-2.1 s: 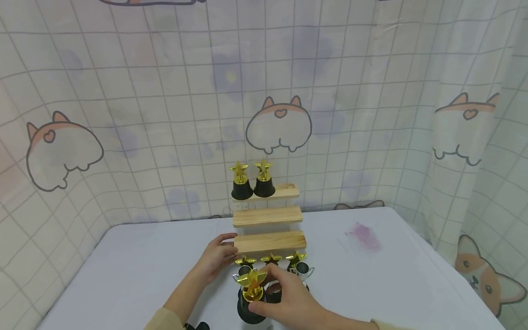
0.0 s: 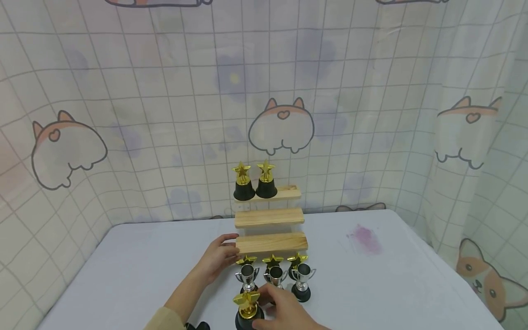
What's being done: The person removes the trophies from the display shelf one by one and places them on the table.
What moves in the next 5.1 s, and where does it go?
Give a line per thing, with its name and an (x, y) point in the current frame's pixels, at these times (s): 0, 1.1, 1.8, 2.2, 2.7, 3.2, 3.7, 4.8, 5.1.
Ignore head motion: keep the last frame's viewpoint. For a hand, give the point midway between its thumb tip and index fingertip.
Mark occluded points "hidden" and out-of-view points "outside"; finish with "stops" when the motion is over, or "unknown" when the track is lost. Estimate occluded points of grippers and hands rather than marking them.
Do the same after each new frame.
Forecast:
right hand: (254, 301) (265, 306) (275, 258) (279, 232) (279, 214) (278, 199) (275, 183) (265, 178) (265, 177)

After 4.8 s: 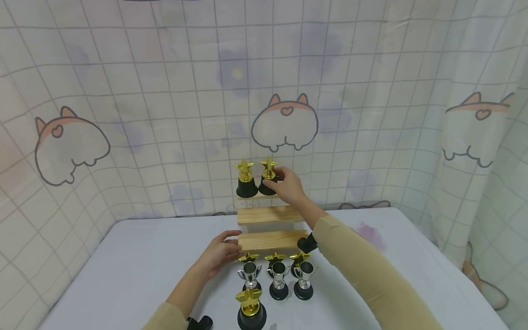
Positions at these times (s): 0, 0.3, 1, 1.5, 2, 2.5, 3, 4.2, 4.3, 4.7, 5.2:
gold star trophy with black base: (269, 177) (270, 177) (272, 179) (277, 186) (281, 195) (282, 208) (283, 219) (283, 254) (284, 257) (283, 266) (284, 279)
right hand: (267, 175) (268, 174) (271, 177) (274, 183) (278, 193) (279, 207) (280, 217) (280, 246) (279, 249) (280, 257) (280, 269)

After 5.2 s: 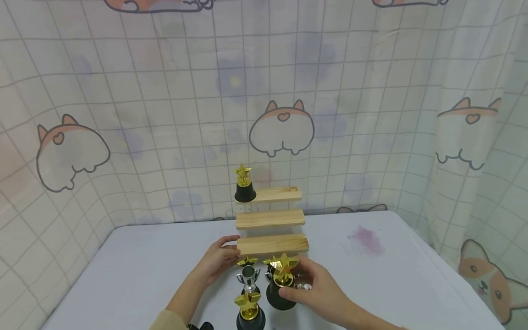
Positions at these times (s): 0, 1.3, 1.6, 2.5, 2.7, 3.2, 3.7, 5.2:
gold star trophy with black base: (282, 281) (283, 308) stops
right hand: (278, 271) (278, 298) (279, 302) (282, 302) (287, 301) (301, 302) (323, 275) (300, 228)

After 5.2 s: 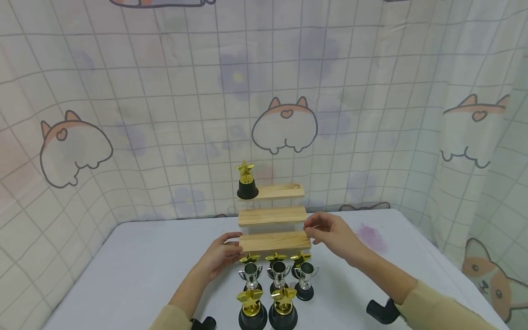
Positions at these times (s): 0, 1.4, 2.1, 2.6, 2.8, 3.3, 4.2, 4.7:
gold star trophy with black base: (247, 181) (247, 181) (247, 181) (246, 181) (246, 181) (246, 181) (255, 179) (262, 185)
right hand: (303, 226) (271, 192) (256, 184) (251, 180) (248, 180) (247, 179) (255, 176) (261, 184)

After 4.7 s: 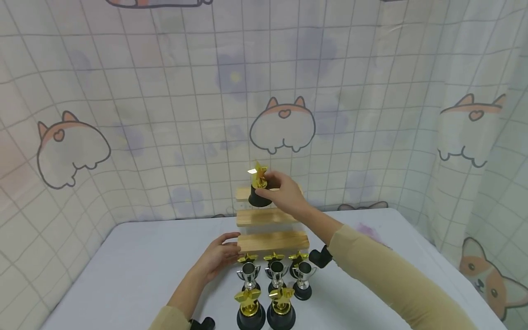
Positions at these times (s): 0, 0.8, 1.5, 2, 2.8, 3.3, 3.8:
gold star trophy with black base: (260, 185) (277, 203) (291, 217) (302, 232) (317, 257) (317, 279) (316, 291)
right hand: (258, 184) (275, 201) (289, 216) (299, 230) (313, 251) (313, 268) (311, 279)

